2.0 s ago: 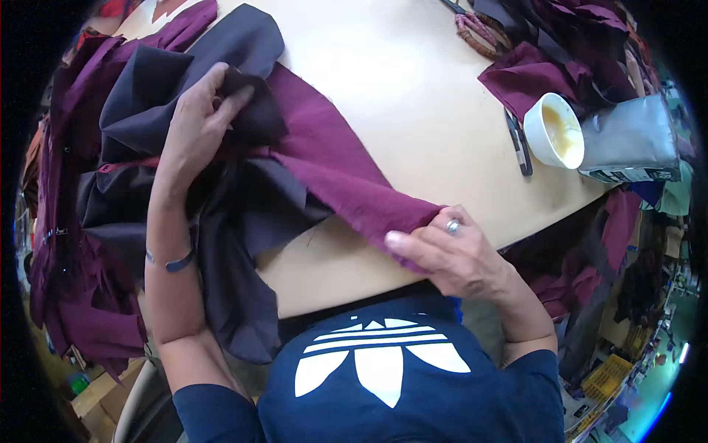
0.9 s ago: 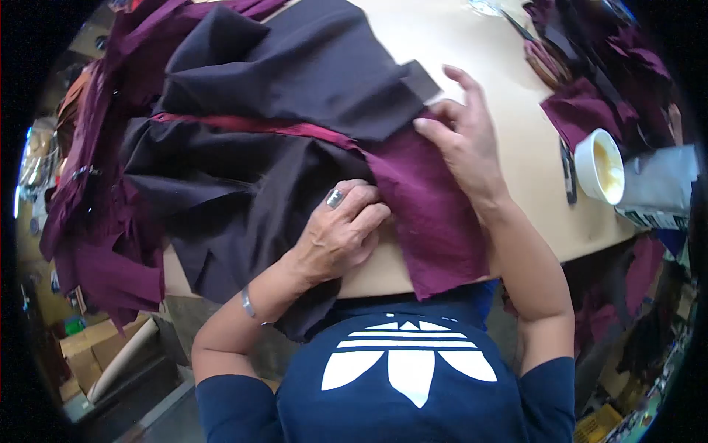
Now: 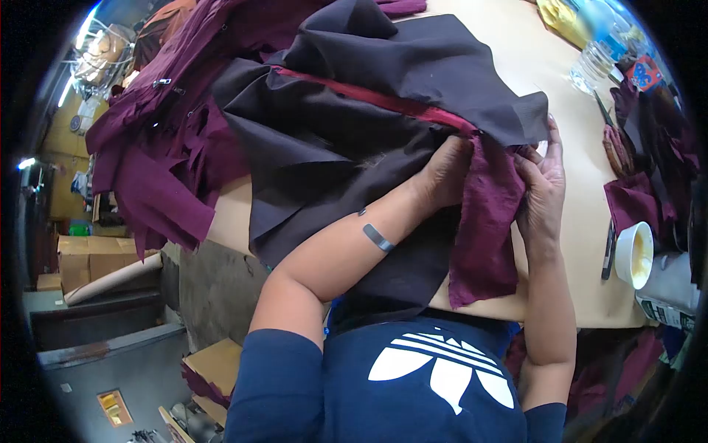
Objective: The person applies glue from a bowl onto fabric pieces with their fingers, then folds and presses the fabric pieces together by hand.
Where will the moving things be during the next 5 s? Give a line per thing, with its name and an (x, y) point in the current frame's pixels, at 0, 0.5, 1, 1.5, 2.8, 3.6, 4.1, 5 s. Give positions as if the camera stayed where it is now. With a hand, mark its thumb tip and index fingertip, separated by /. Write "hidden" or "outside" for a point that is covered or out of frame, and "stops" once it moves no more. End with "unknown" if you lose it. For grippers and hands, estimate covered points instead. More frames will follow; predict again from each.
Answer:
black and maroon zippered fabric piece: (398, 138) (398, 141) (439, 104) (451, 119) (471, 149) (463, 159) (469, 163) (466, 167)
left hand: (479, 112)/(514, 125) (489, 154)/(499, 144) (468, 115)/(474, 99) (430, 130)/(426, 124) (473, 276)/(486, 263) (469, 279)/(497, 274) (468, 284)/(499, 275) (470, 292)/(502, 284)
right hand: (516, 156)/(547, 115) (518, 135)/(538, 103) (533, 122)/(559, 84) (535, 118)/(560, 88) (550, 236)/(575, 202) (540, 275)/(563, 239) (540, 278)/(563, 246) (542, 278)/(553, 254)

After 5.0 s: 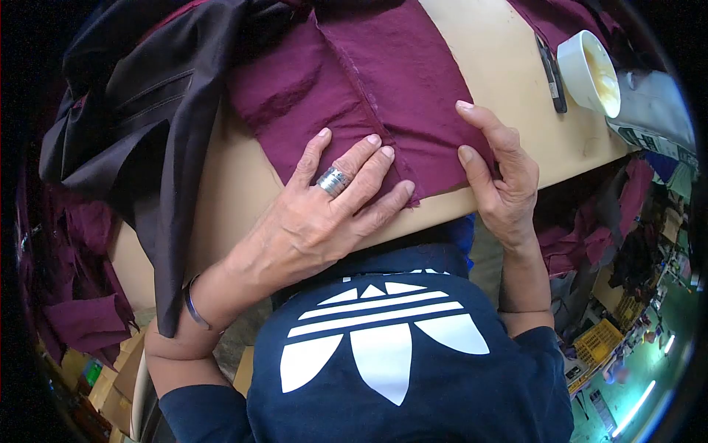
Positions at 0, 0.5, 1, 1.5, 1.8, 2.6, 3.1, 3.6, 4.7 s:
black and maroon zippered fabric piece: (243, 72) (244, 69) (250, 64) (251, 65) (253, 65) (250, 63) (249, 67) (252, 67) (254, 62)
left hand: (361, 217)/(403, 184) (355, 207)/(392, 169) (346, 191)/(388, 149) (357, 191)/(385, 142) (360, 197)/(405, 170) (345, 155)/(373, 114) (351, 146)/(378, 114) (349, 145)/(378, 110) (322, 103)/(365, 77)
right hand: (464, 148)/(460, 107) (462, 135)/(461, 75) (477, 121)/(482, 57) (447, 96)/(437, 40) (449, 96)/(434, 45) (444, 62)/(431, 1) (439, 70)/(429, 10) (408, 183)/(401, 85) (440, 44)/outside

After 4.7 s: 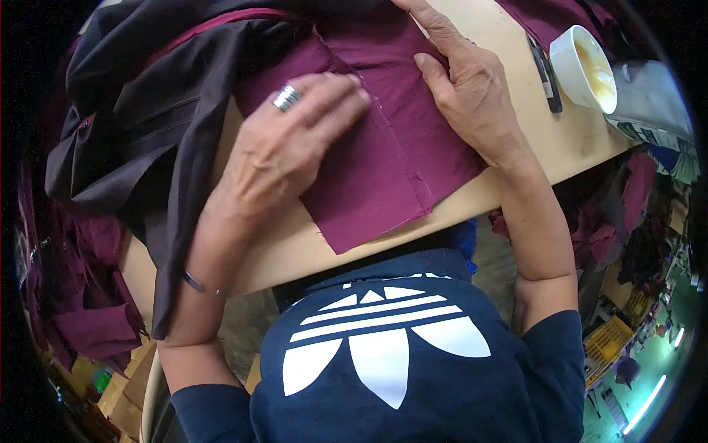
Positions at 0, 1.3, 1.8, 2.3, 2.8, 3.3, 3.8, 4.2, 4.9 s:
black and maroon zippered fabric piece: (249, 83) (240, 79) (241, 78) (235, 77) (211, 76) (207, 70) (214, 71) (217, 72) (221, 61)
left hand: (317, 118)/(356, 91) (304, 99)/(336, 69) (296, 88)/(328, 51) (289, 72)/(325, 43) (297, 52)/(330, 27) outside outside outside outside
right hand: (428, 53)/outside (390, 63)/outside outside (400, 3)/outside (360, 64)/(335, 36) (354, 90)/(327, 53) (348, 71)/(310, 31) (342, 64)/(308, 24) (330, 74)/(313, 42)

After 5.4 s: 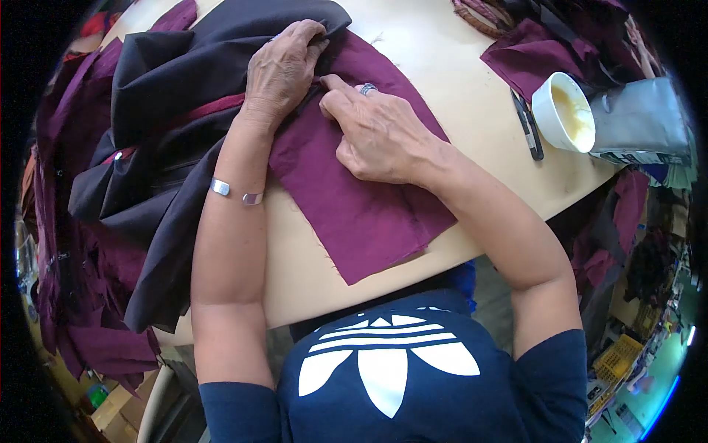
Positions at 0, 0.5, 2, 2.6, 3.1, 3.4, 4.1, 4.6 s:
black and maroon zippered fabric piece: (254, 127) (251, 134) (243, 124) (245, 115) (244, 119) (241, 121) (245, 114) (246, 117)
left hand: (323, 43)/(319, 29) (323, 72)/(313, 44) (306, 65)/(304, 37) (306, 88)/(293, 41) (283, 61)/(292, 42) (287, 59)/(298, 40) (299, 57)/(305, 40) (299, 57)/(305, 40)
right hand: (341, 141)/(336, 111) (402, 210)/(386, 193) (346, 240)/(305, 218) (565, 161)/(579, 119) (575, 171)/(590, 142) (517, 146)/(514, 123) (335, 84)/(308, 81) (356, 124)/(329, 113)

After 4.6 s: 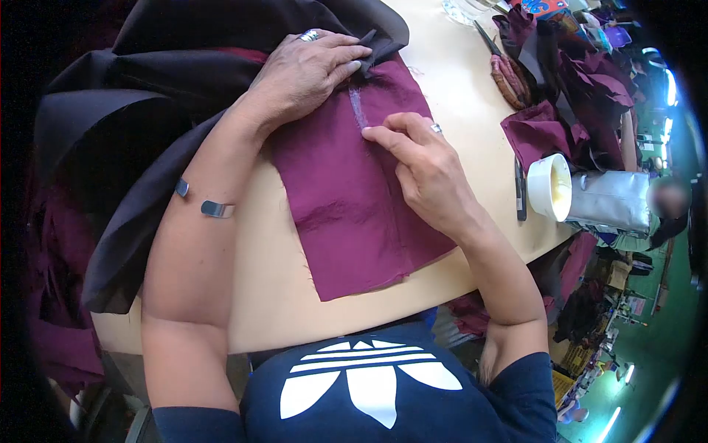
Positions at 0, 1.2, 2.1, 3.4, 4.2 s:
black and maroon zippered fabric piece: (265, 105) (266, 122) (273, 110) (265, 112) (265, 120)
right hand: (396, 158)/(376, 138) (414, 281)/(402, 252) (547, 224)/(564, 193) (372, 111)/(344, 97) (405, 250)/(386, 226)

